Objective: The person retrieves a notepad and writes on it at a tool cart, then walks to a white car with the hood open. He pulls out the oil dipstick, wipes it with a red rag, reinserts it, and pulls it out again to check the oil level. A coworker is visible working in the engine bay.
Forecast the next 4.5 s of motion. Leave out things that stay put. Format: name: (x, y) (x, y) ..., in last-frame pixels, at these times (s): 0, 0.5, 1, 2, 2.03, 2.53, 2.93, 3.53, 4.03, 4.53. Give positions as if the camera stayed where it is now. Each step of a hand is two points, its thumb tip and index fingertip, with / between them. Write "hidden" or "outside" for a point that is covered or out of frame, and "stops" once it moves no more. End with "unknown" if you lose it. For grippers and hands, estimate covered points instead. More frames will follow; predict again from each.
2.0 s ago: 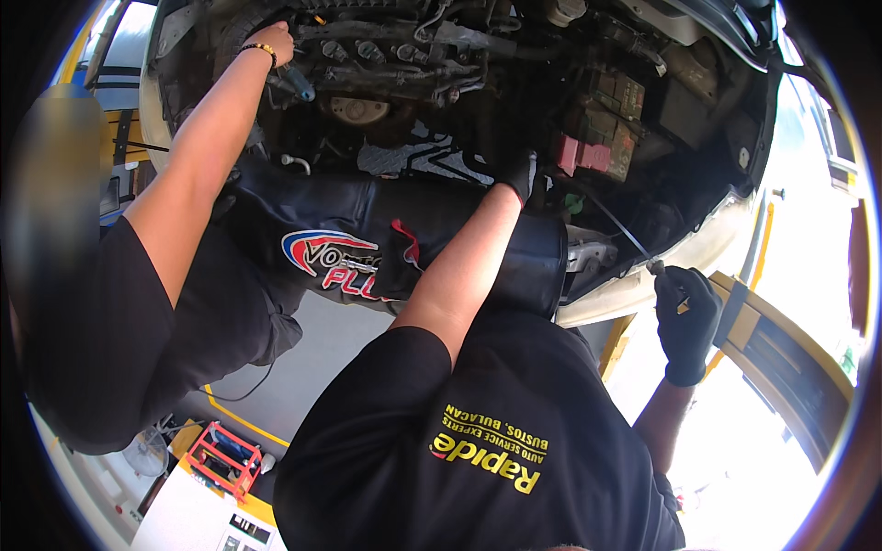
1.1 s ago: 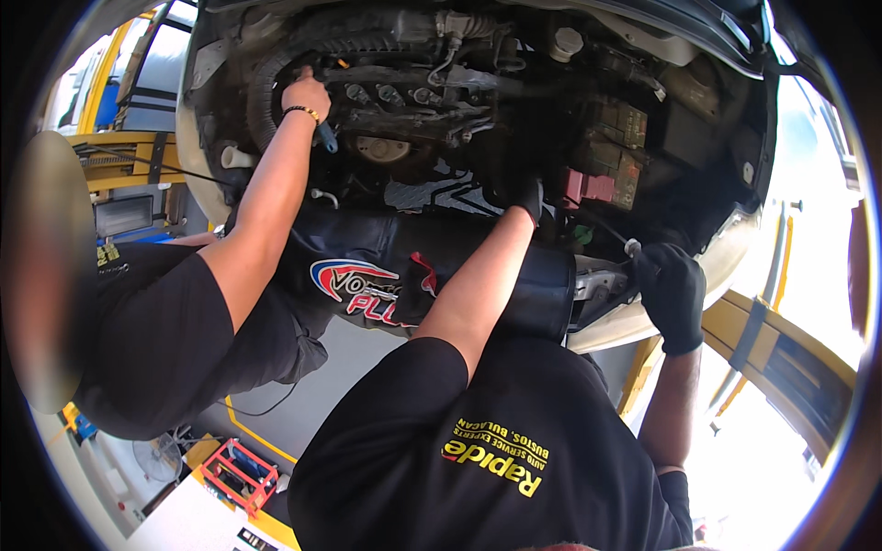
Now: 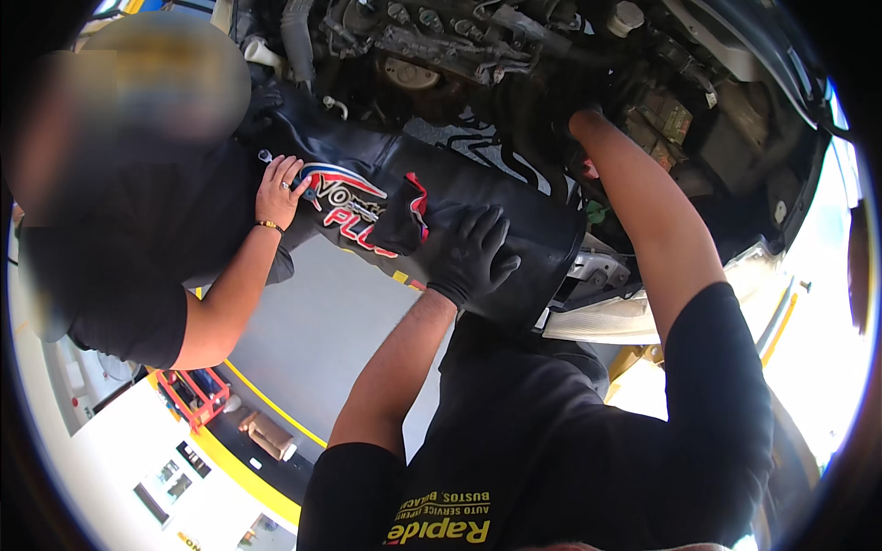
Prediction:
left hand: (513, 259)/(503, 221) (514, 259)/(502, 222) (516, 260)/(505, 225) (519, 256)/(509, 221) (520, 256)/(510, 220) (473, 277)/(470, 242) (412, 222)/(372, 177) (419, 226)/(392, 187) (422, 225)/(394, 184) (418, 218)/(395, 187)
right hand: (545, 71)/(551, 53) (539, 64)/(543, 47) (540, 70)/(542, 53) (572, 265)/(582, 237) (576, 280)/(591, 252) (574, 275)/(590, 263) stops

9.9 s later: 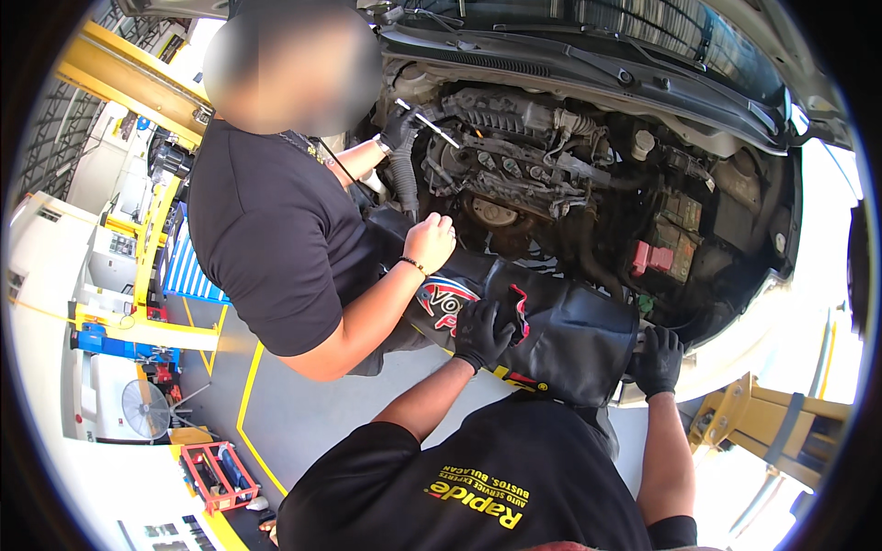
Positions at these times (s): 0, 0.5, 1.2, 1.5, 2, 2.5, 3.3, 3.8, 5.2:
left hand: (510, 326)/(494, 300) (511, 327)/(496, 301) (509, 327)/(494, 300) (508, 328)/(493, 302) (510, 327)/(495, 301) (512, 327)/(495, 301) (522, 328)/(500, 288) (532, 333)/(507, 286) (577, 351)/(574, 305)

